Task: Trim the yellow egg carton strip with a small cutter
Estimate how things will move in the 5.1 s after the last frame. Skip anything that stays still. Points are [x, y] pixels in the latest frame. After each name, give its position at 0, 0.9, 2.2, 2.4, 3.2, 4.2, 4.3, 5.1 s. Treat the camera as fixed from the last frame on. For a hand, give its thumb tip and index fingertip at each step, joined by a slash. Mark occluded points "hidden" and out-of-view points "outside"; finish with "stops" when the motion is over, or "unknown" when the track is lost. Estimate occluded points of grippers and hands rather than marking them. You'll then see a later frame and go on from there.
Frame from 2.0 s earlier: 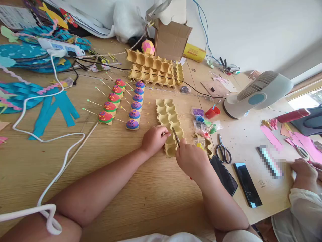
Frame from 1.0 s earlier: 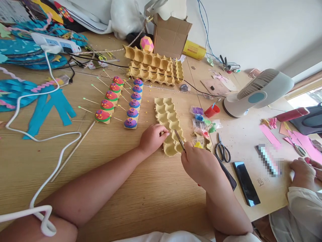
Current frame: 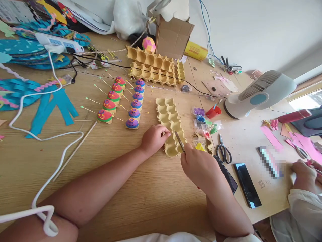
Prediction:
red-handled utility cutter: [183, 149] [179, 145] [177, 142] [179, 143] [185, 147] [181, 146] stops
right hand: [186, 153]/[187, 156] [182, 150]/[183, 152] [179, 146]/[180, 148] [181, 147]/[182, 147] [187, 149]/[189, 153] [182, 153]/[181, 138] [182, 153]/[181, 138] [179, 153]/[178, 137]

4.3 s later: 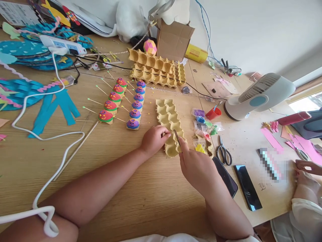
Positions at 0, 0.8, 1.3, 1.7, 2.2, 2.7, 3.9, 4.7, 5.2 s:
yellow two-row egg carton strip: [170, 127] [170, 127] [171, 127] [171, 128] [171, 128] [170, 127] [170, 128] [171, 135] [170, 133]
red-handled utility cutter: [181, 147] [179, 148] [180, 148] [180, 149] [178, 144] [178, 145] [188, 148] [184, 142] [181, 158]
left hand: [169, 134]/[169, 135] [169, 134]/[169, 136] [169, 134]/[169, 136] [169, 134]/[168, 136] [169, 134]/[168, 136] [169, 133]/[168, 136] [168, 134]/[167, 133] [168, 142]/[169, 142] [169, 141]/[169, 142]
right hand: [182, 154]/[181, 139] [179, 154]/[178, 138] [180, 154]/[178, 138] [180, 154]/[178, 138] [179, 152]/[178, 135] [180, 152]/[176, 135] [189, 145]/[187, 132] [184, 139]/[185, 124] [181, 159]/[178, 141]

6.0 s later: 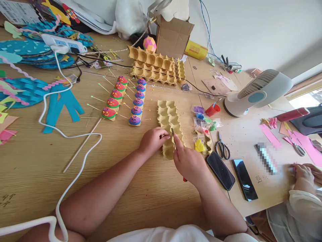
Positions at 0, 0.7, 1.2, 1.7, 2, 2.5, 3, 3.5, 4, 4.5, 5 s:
red-handled utility cutter: [177, 149] [177, 151] [177, 148] [177, 148] [177, 149] [177, 150] [176, 148] [178, 148] [182, 158] [185, 156] [182, 156]
right hand: [177, 151]/[176, 136] [177, 152]/[176, 136] [177, 151]/[176, 136] [178, 151]/[176, 135] [177, 152]/[176, 136] [178, 152]/[176, 136] [177, 150]/[176, 135] [178, 149]/[176, 134] [182, 158]/[179, 142] [186, 156]/[181, 138] [182, 157]/[178, 138]

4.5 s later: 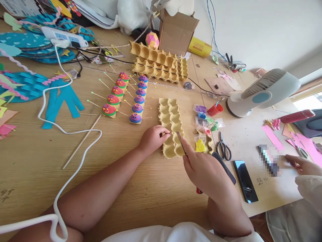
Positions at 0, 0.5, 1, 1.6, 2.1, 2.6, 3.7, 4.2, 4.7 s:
red-handled utility cutter: [186, 157] [183, 156] [182, 157] [182, 157] [181, 156] [182, 153] [179, 151] [176, 145] [177, 145]
right hand: [187, 157]/[182, 137] [183, 157]/[179, 138] [183, 158]/[180, 141] [182, 159]/[180, 140] [181, 158]/[178, 140] [183, 154]/[180, 136] [179, 152]/[177, 135] [177, 148]/[177, 133] [177, 146]/[176, 132]

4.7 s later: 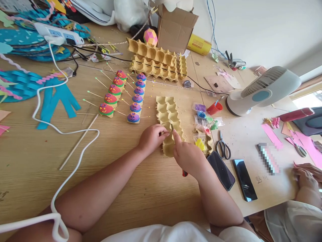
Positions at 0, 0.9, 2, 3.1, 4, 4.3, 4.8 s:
red-handled utility cutter: [176, 145] [182, 154] [182, 155] [181, 153] [182, 156] [182, 156] [182, 151]
right hand: [176, 146]/[175, 131] [181, 154]/[178, 138] [182, 154]/[178, 137] [182, 153]/[178, 138] [181, 155]/[177, 139] [182, 155]/[178, 139] [181, 152]/[178, 134]

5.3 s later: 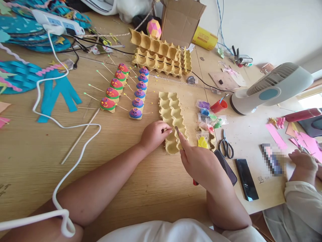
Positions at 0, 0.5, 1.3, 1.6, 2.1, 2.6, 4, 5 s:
red-handled utility cutter: [183, 149] [183, 147] [181, 144] [181, 146] [188, 145] [186, 151] stops
right hand: [183, 150]/[180, 132] [183, 149]/[180, 132] [180, 145]/[179, 130] [181, 146]/[180, 131] [187, 145]/[185, 127] [186, 151]/[181, 133] stops

